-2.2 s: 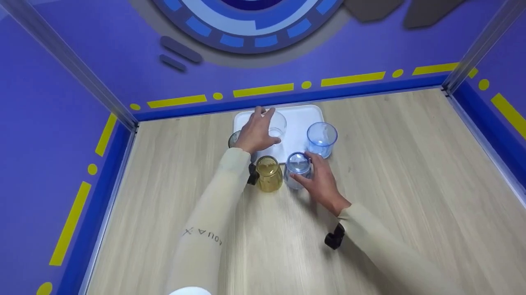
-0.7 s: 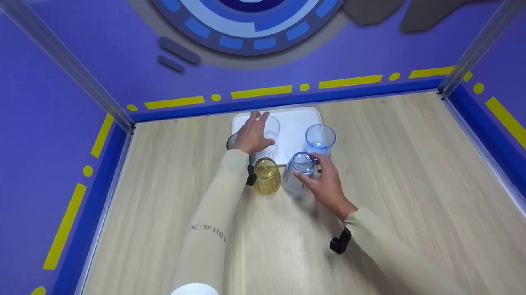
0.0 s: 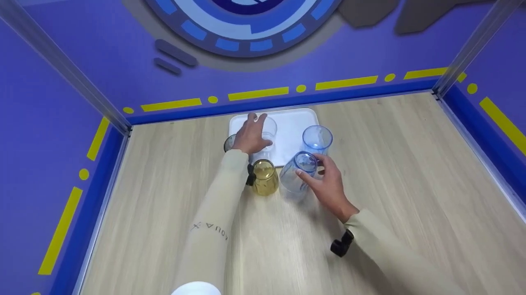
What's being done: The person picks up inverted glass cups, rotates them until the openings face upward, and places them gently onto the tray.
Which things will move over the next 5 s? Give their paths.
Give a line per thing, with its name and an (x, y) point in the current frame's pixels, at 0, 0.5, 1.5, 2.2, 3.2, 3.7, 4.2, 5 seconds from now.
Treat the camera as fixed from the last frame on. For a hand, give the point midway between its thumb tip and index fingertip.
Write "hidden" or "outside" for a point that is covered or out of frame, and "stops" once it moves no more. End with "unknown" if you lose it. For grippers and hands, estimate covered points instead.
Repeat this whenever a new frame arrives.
blue glass cup: (298, 173) (301, 171) (305, 170) (310, 166) (310, 162) (311, 159) stops
left hand: (272, 131) (269, 130) (263, 127) (265, 126) (267, 123) (270, 125) (274, 128) (278, 140)
right hand: (306, 166) (311, 165) (316, 165) (322, 162) (324, 159) (325, 156) stops

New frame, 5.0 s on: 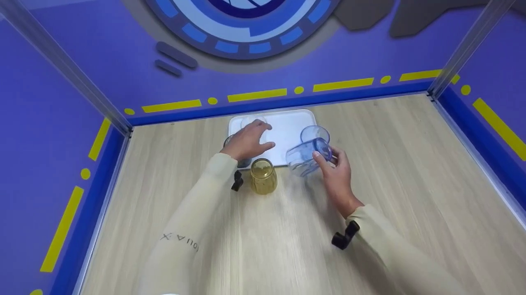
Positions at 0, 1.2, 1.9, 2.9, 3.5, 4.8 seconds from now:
blue glass cup: (309, 156) (308, 152) (308, 150) (310, 149) (312, 149) (305, 143)
left hand: (276, 140) (286, 150) (292, 151) (298, 151) (301, 151) (300, 144)

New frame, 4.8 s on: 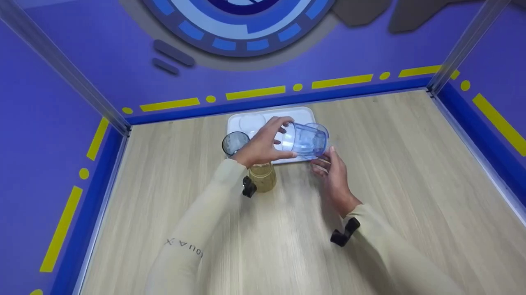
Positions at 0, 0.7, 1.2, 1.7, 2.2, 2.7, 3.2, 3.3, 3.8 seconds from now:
blue glass cup: (304, 140) (298, 132) (294, 128) (291, 126) (289, 125) (286, 124) stops
left hand: (299, 141) (296, 133) (294, 129) (293, 127) (291, 126) stops
right hand: (327, 152) (329, 154) (328, 157) (328, 157) (327, 159) (325, 160) stops

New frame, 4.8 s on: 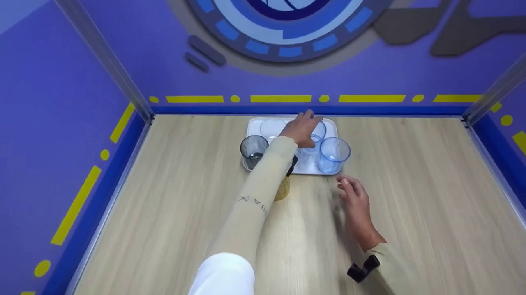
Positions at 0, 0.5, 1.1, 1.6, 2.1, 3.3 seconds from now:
left hand: (321, 135) (323, 136) (324, 134) (320, 135) (318, 135) (308, 150)

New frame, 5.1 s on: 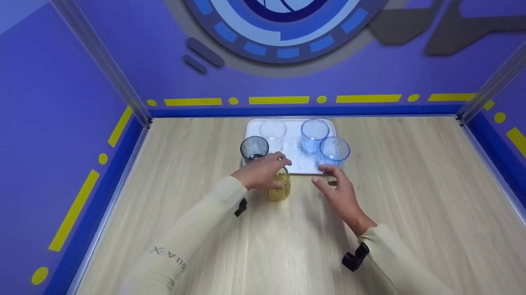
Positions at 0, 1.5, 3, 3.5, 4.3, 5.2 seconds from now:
yellow glass cup: (279, 184) (281, 181) (288, 174) (290, 173) (294, 172) (299, 172)
left hand: (290, 178) (287, 176) (288, 168) (289, 166) stops

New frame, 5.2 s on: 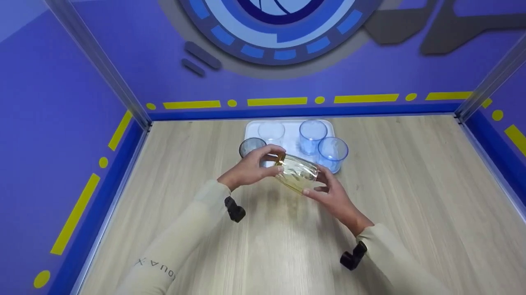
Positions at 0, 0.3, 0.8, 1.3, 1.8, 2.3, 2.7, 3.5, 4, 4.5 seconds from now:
yellow glass cup: (297, 173) (298, 173) (296, 174) (293, 174) (290, 175) (290, 176) (291, 175) (293, 169) (293, 161) (291, 158)
left hand: (287, 164) (287, 165) (285, 167) (285, 168) (284, 169) (283, 173) (282, 175) (277, 183) (278, 189) (277, 193)
right hand: (311, 180) (311, 180) (311, 179) (309, 178) (306, 176) (301, 176) (299, 175) (295, 168) (293, 162) (291, 157)

